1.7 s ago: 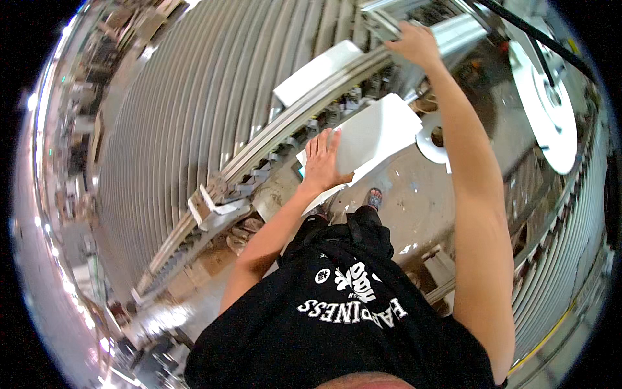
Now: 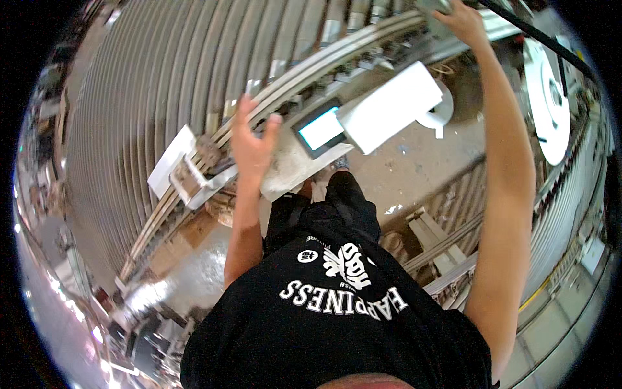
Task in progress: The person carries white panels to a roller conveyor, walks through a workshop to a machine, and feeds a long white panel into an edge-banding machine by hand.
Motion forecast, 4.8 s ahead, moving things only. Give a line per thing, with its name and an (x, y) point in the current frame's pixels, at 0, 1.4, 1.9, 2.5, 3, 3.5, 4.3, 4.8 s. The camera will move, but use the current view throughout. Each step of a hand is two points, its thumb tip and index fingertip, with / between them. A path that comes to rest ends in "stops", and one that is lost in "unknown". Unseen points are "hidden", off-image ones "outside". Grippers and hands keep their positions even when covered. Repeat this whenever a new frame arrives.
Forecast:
white rectangular panel: (392, 107) (378, 157) (311, 133) (146, 126) (129, 158) (261, 86) stops
left hand: (274, 119)/(246, 97) (361, 183)/(338, 135) (303, 175)/(280, 126) (174, 138)/(150, 118) (152, 178)/(140, 148) (136, 171)/(121, 159) (400, 135)/(388, 95) (384, 138)/(367, 96)
right hand: (452, 22)/(460, 15) (449, 23)/(451, 16) (440, 14)/(456, 3) (445, 17)/(464, 7) unknown

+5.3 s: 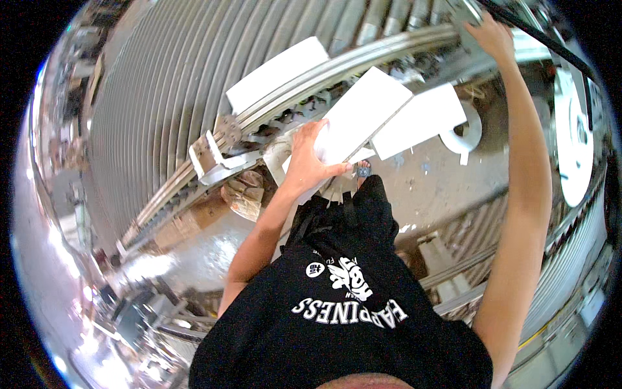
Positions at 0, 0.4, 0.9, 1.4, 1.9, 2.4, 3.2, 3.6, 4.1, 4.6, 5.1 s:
white rectangular panel: (352, 122) (249, 91) (173, 131) (147, 174) (347, 131) stops
white rectangular panel: (420, 121) (420, 121) (420, 121) (420, 121) (420, 121) (420, 121) (418, 121) (412, 122) (352, 135) (350, 156) (316, 138)
left hand: (346, 166)/(324, 120) (263, 130)/(223, 95) (177, 147)/(160, 123) (158, 160)/(139, 159) (154, 160)/(138, 161) (385, 162)/(374, 123) (403, 147)/(401, 101) (382, 160)/(376, 113) (338, 181)/(312, 141) (342, 196)/(312, 157) (316, 189)/(272, 148)
right hand: (470, 25)/(483, 16) (480, 30)/(496, 22) (515, 46)/(498, 33) (527, 56)/(505, 42) (480, 39)/(492, 22) (466, 24)/(477, 28) (461, 25)/(469, 22) (459, 25)/(474, 15) (465, 15)/(479, 13) (461, 15)/(482, 16) (460, 23)/(489, 18)

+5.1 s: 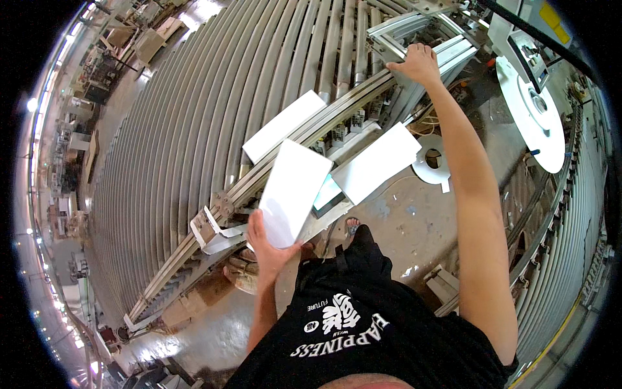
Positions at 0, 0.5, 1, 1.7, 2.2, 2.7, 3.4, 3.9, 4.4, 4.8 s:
white rectangular panel: (290, 194) (189, 171) (165, 210) (168, 233) (266, 136) stops
white rectangular panel: (377, 162) (377, 162) (377, 162) (377, 162) (377, 162) (384, 158) (359, 163) (217, 152) (160, 211) (146, 242)
left hand: (302, 242)/(259, 211) (202, 199)/(177, 177) (168, 236)/(154, 213) (183, 207)/(182, 195) (288, 185)/(286, 169) (388, 183)/(364, 147) (368, 194)/(350, 157) (252, 168)/(219, 137) (173, 234)/(159, 204) (162, 231)/(146, 220)
right hand: (391, 65)/(413, 48) (398, 63)/(416, 48) (422, 64)/(438, 51) (415, 59)/(422, 47) (400, 61)/(411, 44) (402, 59)/(409, 54) (390, 56)/(400, 54) (406, 61)/(420, 48) (444, 58)/(426, 54) (450, 61)/(428, 60)

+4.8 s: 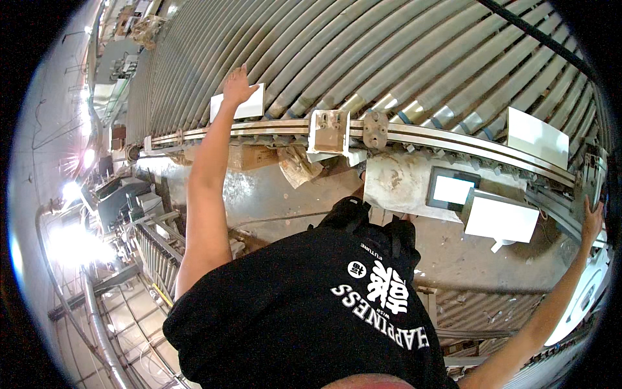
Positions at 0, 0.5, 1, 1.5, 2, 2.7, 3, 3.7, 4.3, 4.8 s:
white rectangular panel: (237, 103) (535, 340) (535, 340) (535, 340) (535, 340) (535, 340) (535, 340) (535, 340) (535, 340) hidden
white rectangular panel: (502, 220) (502, 220) (502, 220) (505, 220) (499, 206) (463, 149) (367, 52) (246, 105) (492, 116) (492, 116)
left hand: (257, 85)/(243, 63) (432, 113)/(428, 81) (495, 237)/(511, 199) (499, 244)/(520, 207) (490, 233)/(515, 203) (450, 194)/(487, 149) (369, 82)/(366, 33) (227, 105)/(212, 87) (480, 205)/(496, 179) (489, 229)/(507, 195)
right hand: (597, 216)/(591, 193) (590, 188)/(597, 193) (591, 193)/(601, 194) (590, 193)/(599, 193) (591, 193)/(607, 192) (590, 195)/(600, 199) (590, 194)/(601, 198) (594, 210)/(598, 195) (593, 195)/(600, 199) (594, 197)/(602, 195)

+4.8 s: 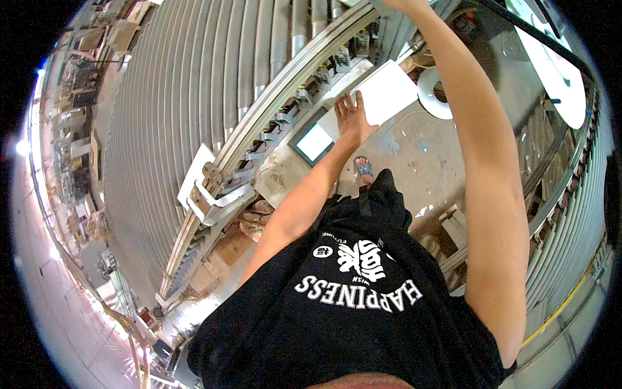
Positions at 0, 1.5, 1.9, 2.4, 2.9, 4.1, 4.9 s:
white rectangular panel: (371, 103) (170, 220) (175, 219) stops
white rectangular panel: hidden (364, 107) (364, 107) (372, 103) (387, 124) (160, 190) (164, 265)
white rectangular panel: hidden hidden hidden hidden hidden (337, 185) (311, 266)
stack of white panels: (372, 104) (372, 104) (372, 104) (372, 105) (387, 125) (352, 176) (320, 254)
left hand: (379, 128)/(356, 92) (166, 229)/(150, 222) (259, 147)/(236, 121) (365, 107)/(341, 92) (385, 138)/(364, 123) (154, 193)/(152, 188) (182, 254)/(179, 243)
right hand: outside outside outside (404, 114)/(405, 123) (393, 123)/(390, 125) (349, 182)/(353, 170) (319, 272)/(322, 247)

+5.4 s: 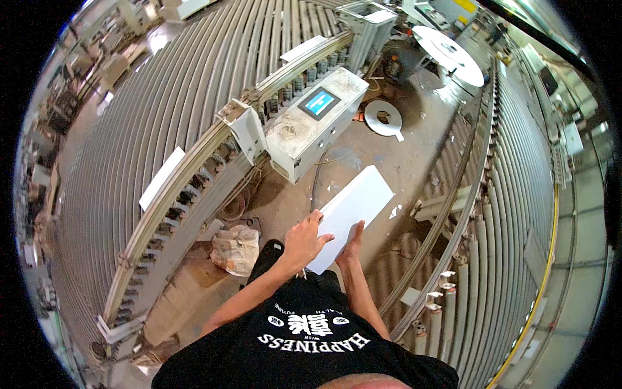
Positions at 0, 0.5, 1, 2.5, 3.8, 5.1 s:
white rectangular panel: (345, 216) (248, 283) (111, 346) (66, 318) stops
white rectangular panel: hidden hidden (148, 322) (68, 337) (73, 348) (73, 348)
white rectangular panel: hidden hidden hidden hidden (159, 317) (64, 312)
stack of white panels: (345, 217) (295, 247) (224, 257) (120, 282) (162, 314) (144, 302)
left hand: (332, 236)/(319, 217) (257, 257)/(254, 248) (132, 325)/(135, 323) (102, 296)/(103, 292) (80, 297)/(79, 295) (59, 315)/(58, 309)
right hand: (364, 221)/(345, 212) (325, 240)/(308, 225) (226, 257)/(227, 250) (115, 283)/(118, 275) (156, 323)/(166, 311) (136, 308)/(146, 299)

